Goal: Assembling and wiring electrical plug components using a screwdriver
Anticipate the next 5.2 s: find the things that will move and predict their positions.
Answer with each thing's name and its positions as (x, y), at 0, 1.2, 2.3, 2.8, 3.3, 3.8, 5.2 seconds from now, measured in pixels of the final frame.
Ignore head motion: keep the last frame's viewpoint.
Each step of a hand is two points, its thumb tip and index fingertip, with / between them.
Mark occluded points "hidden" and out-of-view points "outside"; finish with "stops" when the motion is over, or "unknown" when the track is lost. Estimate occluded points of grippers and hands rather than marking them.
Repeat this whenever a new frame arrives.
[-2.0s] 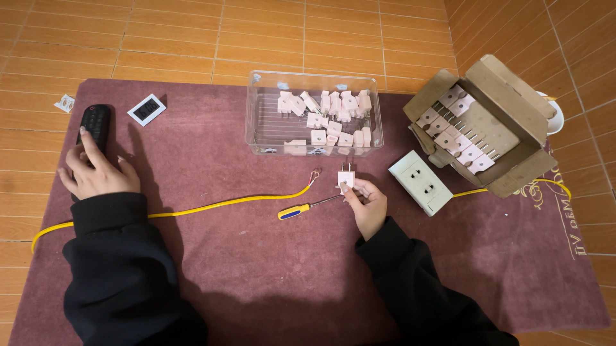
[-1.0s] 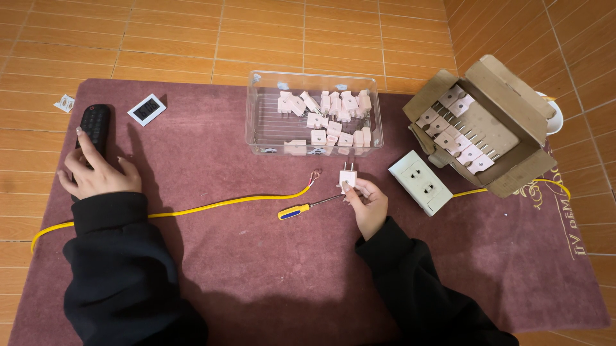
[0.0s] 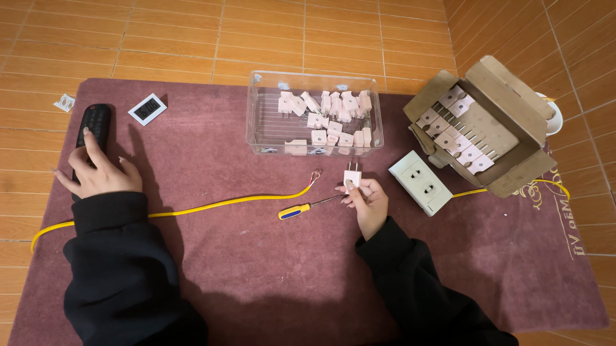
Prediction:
pink two-pin plug: (352, 179) (349, 179) (455, 150) (480, 119) (474, 113) stops
left hand: (117, 164)/(87, 131) (122, 160)/(87, 132) (117, 161)/(79, 131) stops
right hand: (350, 187)/(351, 185) (348, 187)/(348, 185) (458, 147)/(455, 148) (472, 116)/(482, 119) (469, 121)/(488, 114) (457, 121)/(471, 112) (282, 120)/(279, 97)

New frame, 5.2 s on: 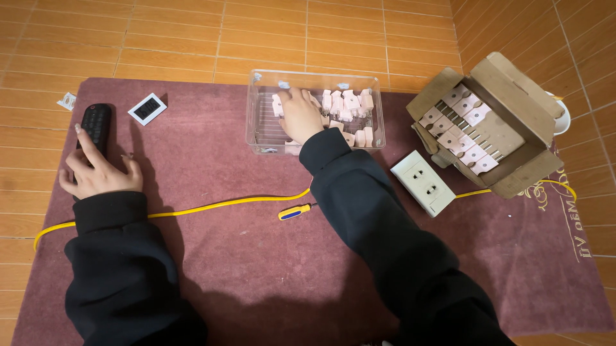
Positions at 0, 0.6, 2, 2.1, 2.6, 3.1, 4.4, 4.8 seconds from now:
pink two-pin plug: hidden hidden (293, 97) (295, 87) (347, 199) (360, 190) stops
yellow and blue screwdriver: (306, 208) (306, 208) (306, 208) (306, 208) (306, 208) (306, 208) (324, 205) (325, 205)
left hand: (121, 157)/(78, 129) (115, 162)/(75, 129) (106, 163)/(68, 128) (106, 164)/(70, 129) (110, 168)/(75, 131) (246, 204)/(241, 181) (319, 213)/(327, 202) (319, 215)/(328, 205)
right hand: (284, 119)/(281, 95) (282, 120)/(280, 97) (288, 105)/(294, 90) (290, 97)/(299, 81) (364, 190)/(345, 178) (373, 180)/(356, 176) (373, 180)/(354, 181) (364, 189)/(357, 182)

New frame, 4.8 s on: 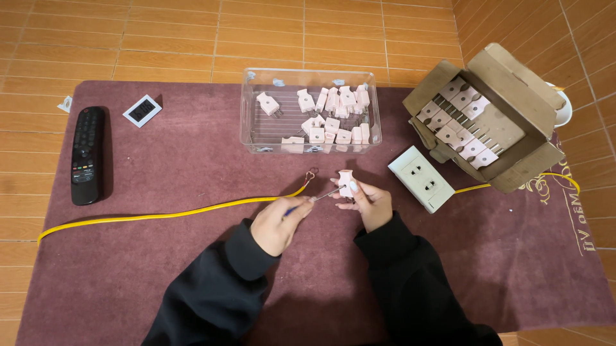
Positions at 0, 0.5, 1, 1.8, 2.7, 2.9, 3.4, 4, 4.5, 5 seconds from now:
pink two-pin plug: (346, 184) (347, 183) (343, 185) (342, 186) (347, 186) (360, 192) (345, 187) (365, 172) (363, 167) (363, 167)
yellow and blue screwdriver: (310, 201) (300, 199) (297, 198) (297, 196) (294, 198) stops
left hand: (304, 211)/(313, 200) (290, 196)/(299, 200) (297, 197)/(296, 186) (298, 199)/(297, 183) (289, 195)/(295, 195) stops
right hand: (353, 184)/(347, 177) (345, 192)/(349, 175) (342, 193)/(344, 173) (340, 194)/(341, 179) (340, 193)/(344, 178) (340, 194)/(344, 184) (337, 193)/(339, 178) (355, 178)/(372, 165) (350, 203)/(352, 188) (338, 202)/(338, 197)

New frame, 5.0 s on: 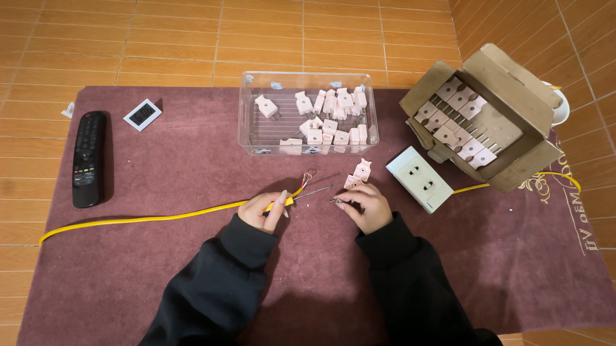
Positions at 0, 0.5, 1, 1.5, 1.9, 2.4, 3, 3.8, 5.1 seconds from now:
left hand: (284, 196)/(290, 197) (285, 196)/(291, 199) (285, 197)/(291, 199) (285, 199)/(291, 199) (300, 209)/(299, 201) (300, 210)/(301, 202) (299, 210)/(302, 203) (301, 208)/(299, 194) (290, 202)/(298, 203)
right hand: (338, 204)/(338, 199) (346, 203)/(347, 197) (337, 199)/(336, 192) (329, 203)/(327, 197) (351, 189)/(348, 181) (347, 194)/(347, 189) (347, 192)/(348, 188) (345, 196)/(348, 192) (348, 198)/(350, 192)

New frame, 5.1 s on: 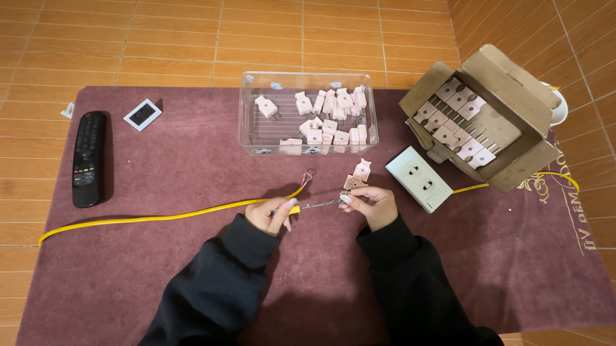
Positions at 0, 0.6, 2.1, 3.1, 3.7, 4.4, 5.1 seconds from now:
metal plug pin: (344, 200) (337, 217) stops
metal plug pin: hidden hidden (350, 189) (347, 199) (345, 201) stops
left hand: (291, 202)/(298, 203) (285, 195)/(292, 201) (285, 197)/(293, 202) (302, 212)/(304, 202) (301, 212)/(305, 204) (292, 204)/(298, 203) (299, 207)/(300, 197)
right hand: (348, 198)/(350, 192) (341, 211)/(344, 200) (352, 193)/(351, 190) (351, 194)/(351, 190) (349, 197)/(349, 191) (344, 199)/(345, 194) (344, 200)/(345, 194)

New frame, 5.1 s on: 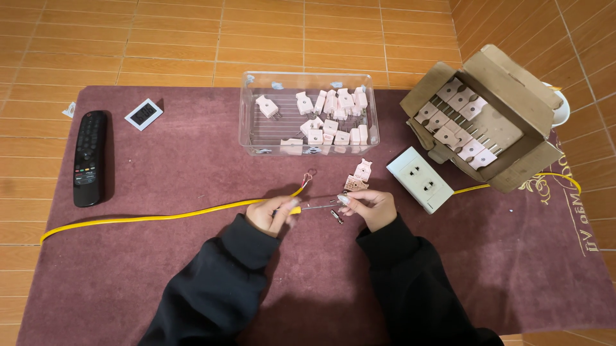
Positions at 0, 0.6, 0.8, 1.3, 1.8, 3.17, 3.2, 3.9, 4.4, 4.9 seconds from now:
yellow and blue screwdriver: (299, 210) (313, 231) (315, 237) stops
yellow cable with stripped end: (178, 216) (178, 216) (178, 216) (178, 221) (219, 234) (208, 233) (208, 233) (213, 226) stops
metal plug pin: (344, 202) (366, 185) (364, 187) (364, 188) hidden (362, 190) (362, 190) (357, 194) (353, 198) (352, 201)
left hand: (300, 206)/(301, 197) (314, 233)/(310, 224) (296, 222)/(297, 210) (263, 201)/(265, 198) (327, 218)/(335, 213) (320, 219)/(322, 217) (320, 219)/(323, 217) (320, 222)/(328, 217) (319, 228)/(323, 224) (319, 230)/(320, 225)
right hand: (345, 199)/(346, 194) (369, 184)/(373, 179) (367, 187)/(370, 181) (366, 185)/(368, 181) (371, 182)/(370, 179) (364, 186)/(367, 179) (364, 185)/(367, 178) (364, 191)/(361, 183) (356, 194)/(355, 190) (354, 195)/(353, 193)

